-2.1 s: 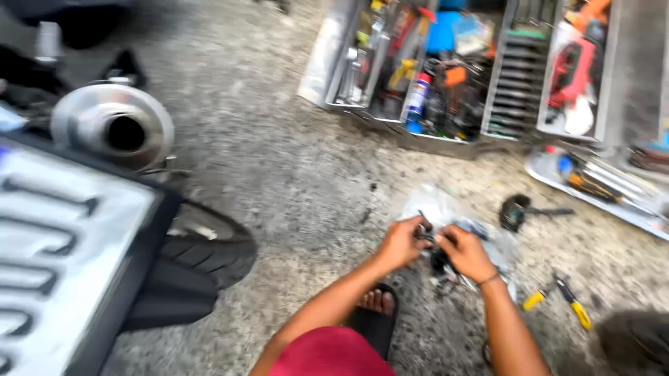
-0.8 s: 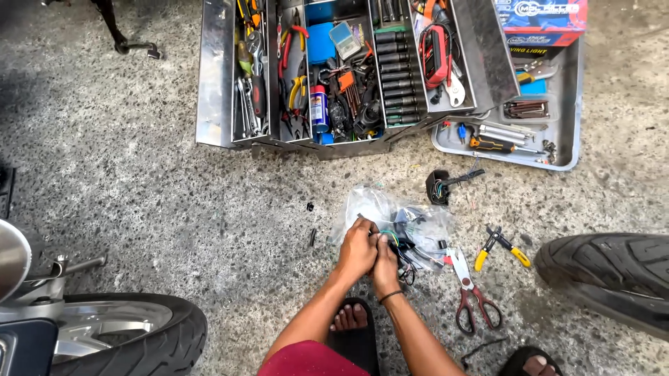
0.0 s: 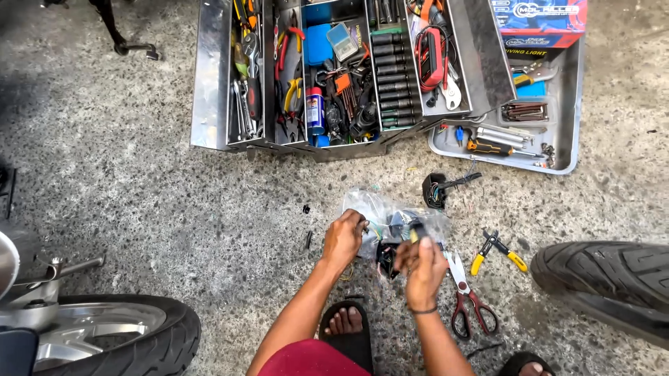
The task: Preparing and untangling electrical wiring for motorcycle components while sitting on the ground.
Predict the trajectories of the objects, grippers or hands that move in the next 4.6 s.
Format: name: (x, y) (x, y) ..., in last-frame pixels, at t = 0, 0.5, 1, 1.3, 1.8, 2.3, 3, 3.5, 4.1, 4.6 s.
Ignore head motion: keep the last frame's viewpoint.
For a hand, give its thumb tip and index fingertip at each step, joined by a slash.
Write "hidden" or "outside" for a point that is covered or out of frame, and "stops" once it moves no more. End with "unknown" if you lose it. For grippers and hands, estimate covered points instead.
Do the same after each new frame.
roll of black electrical tape: (417, 232) (388, 211) (385, 212) (389, 213) (447, 228) (440, 242) stops
left hand: (365, 222)/(361, 231) (366, 227)/(361, 237) (366, 234)/(370, 232) (372, 231)/(370, 238) (360, 231)/(369, 223) (368, 258)/(371, 251) (394, 295)/(391, 283) (367, 269)/(370, 271) (378, 274)/(377, 272) (380, 260)/(388, 253)
right hand: (428, 242)/(410, 229) (377, 232)/(385, 223) (377, 235)/(385, 225) (381, 231)/(389, 224) (427, 244)/(440, 239) (429, 257)/(437, 249) (401, 276)/(400, 277) (450, 274)/(449, 269) (439, 246)/(439, 243) (409, 248)/(411, 240)

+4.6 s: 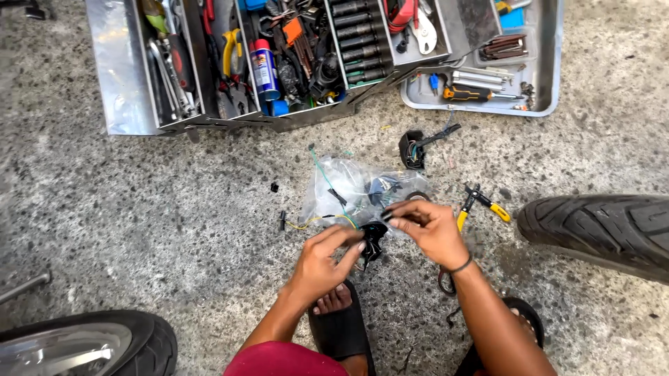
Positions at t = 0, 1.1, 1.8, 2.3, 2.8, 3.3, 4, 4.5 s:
black handlebar switch with long coloured wires: (371, 238) (358, 250) (359, 248) (359, 247) (361, 246) (358, 249) stops
short strip of black tape: (387, 215) (347, 230) (349, 232) (350, 231) (352, 230) (348, 237) stops
left hand: (361, 245)/(368, 236) (346, 231)/(347, 236) (344, 235)/(347, 236) (344, 236)/(345, 237) (347, 240)/(348, 234) (342, 240)/(344, 242) (339, 241)/(337, 243) (340, 235)/(344, 237)
right hand: (390, 223)/(391, 214) (351, 236)/(350, 233) (353, 237)/(354, 230) (355, 235)/(355, 227) (357, 235)/(357, 224) (353, 242)/(352, 232) stops

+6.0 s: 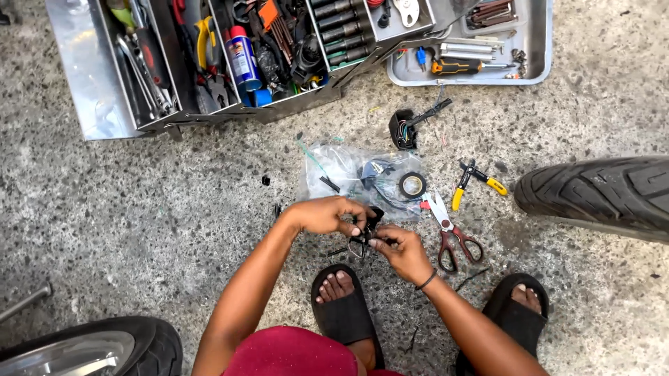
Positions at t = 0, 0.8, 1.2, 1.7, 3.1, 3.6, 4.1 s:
black handlebar switch with long coloured wires: (367, 226) (374, 207) (374, 208) (367, 210) (369, 216) (370, 218) (365, 213)
left hand: (359, 232)/(357, 233) (369, 223)/(369, 219) (369, 220)/(368, 217) (366, 207)/(366, 203) (367, 215)/(368, 209) (367, 219)/(370, 215) (365, 214)/(365, 211)
right hand: (369, 242)/(370, 239) (386, 203)/(385, 201) (389, 218)/(386, 214) (378, 210)/(373, 207) (377, 212)/(376, 214) (372, 216)/(376, 220) (379, 213)/(377, 213)

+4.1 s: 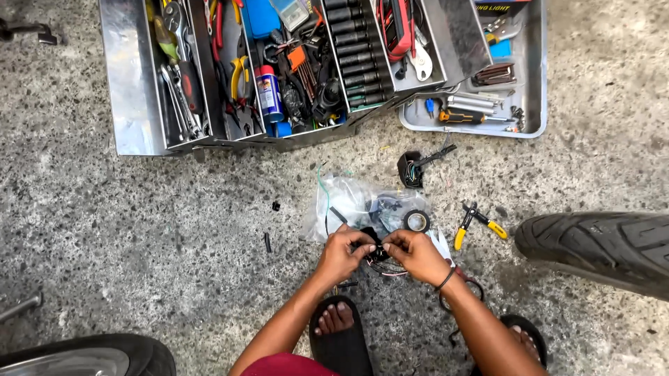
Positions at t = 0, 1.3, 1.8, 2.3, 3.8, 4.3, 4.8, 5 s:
short strip of black tape: hidden hidden hidden (372, 237) (372, 245) (367, 245) (372, 250) (370, 250)
right hand: (387, 247)/(384, 247) (381, 250)/(379, 245) (382, 238)/(378, 252) (374, 242)/(372, 239) (378, 251)/(376, 249) stops

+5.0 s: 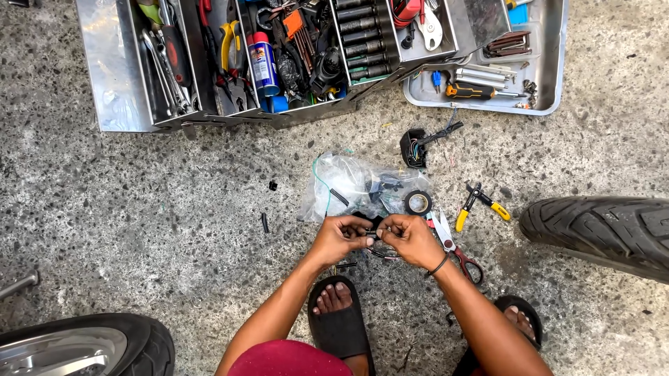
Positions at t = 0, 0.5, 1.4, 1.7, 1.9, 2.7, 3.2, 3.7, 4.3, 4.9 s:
right hand: (380, 235)/(379, 235) (381, 235)/(380, 236) (381, 233)/(379, 234) (379, 235)/(378, 238) (380, 235)/(379, 237) (380, 235)/(378, 238) (382, 239)/(380, 240) (378, 238)/(377, 239) (379, 235)/(376, 237) (375, 220)/(374, 232)

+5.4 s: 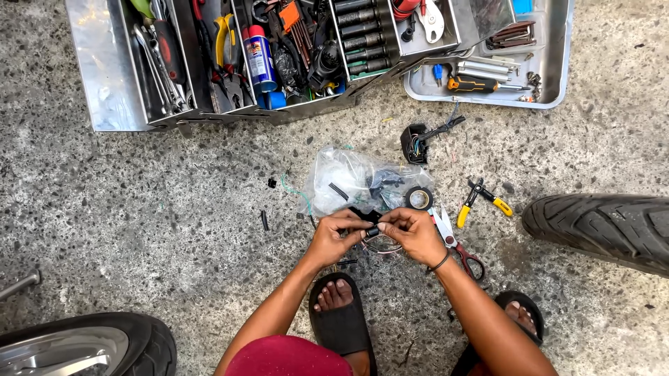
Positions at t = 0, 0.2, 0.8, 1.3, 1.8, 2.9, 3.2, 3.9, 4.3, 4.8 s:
short strip of black tape: (372, 232) (370, 230) (372, 227) (373, 229) (366, 213) hidden hidden hidden hidden hidden
left hand: (365, 233)/(370, 226) (371, 237)/(369, 225) (367, 233)/(368, 232) (373, 239)/(371, 226) (366, 216)/(362, 214) (357, 201)/(361, 199) (357, 199)/(360, 199) (334, 181)/(352, 186) (357, 217)/(361, 208) (361, 224)/(361, 213)
right hand: (381, 226)/(381, 220) (378, 228)/(376, 226) (377, 231)/(376, 228) (381, 229)/(378, 228) (374, 217)/(374, 212) (360, 206)/(365, 202) (362, 216)/(364, 209) (374, 199)/(378, 199) (379, 193)/(383, 195) (383, 196)/(383, 199)

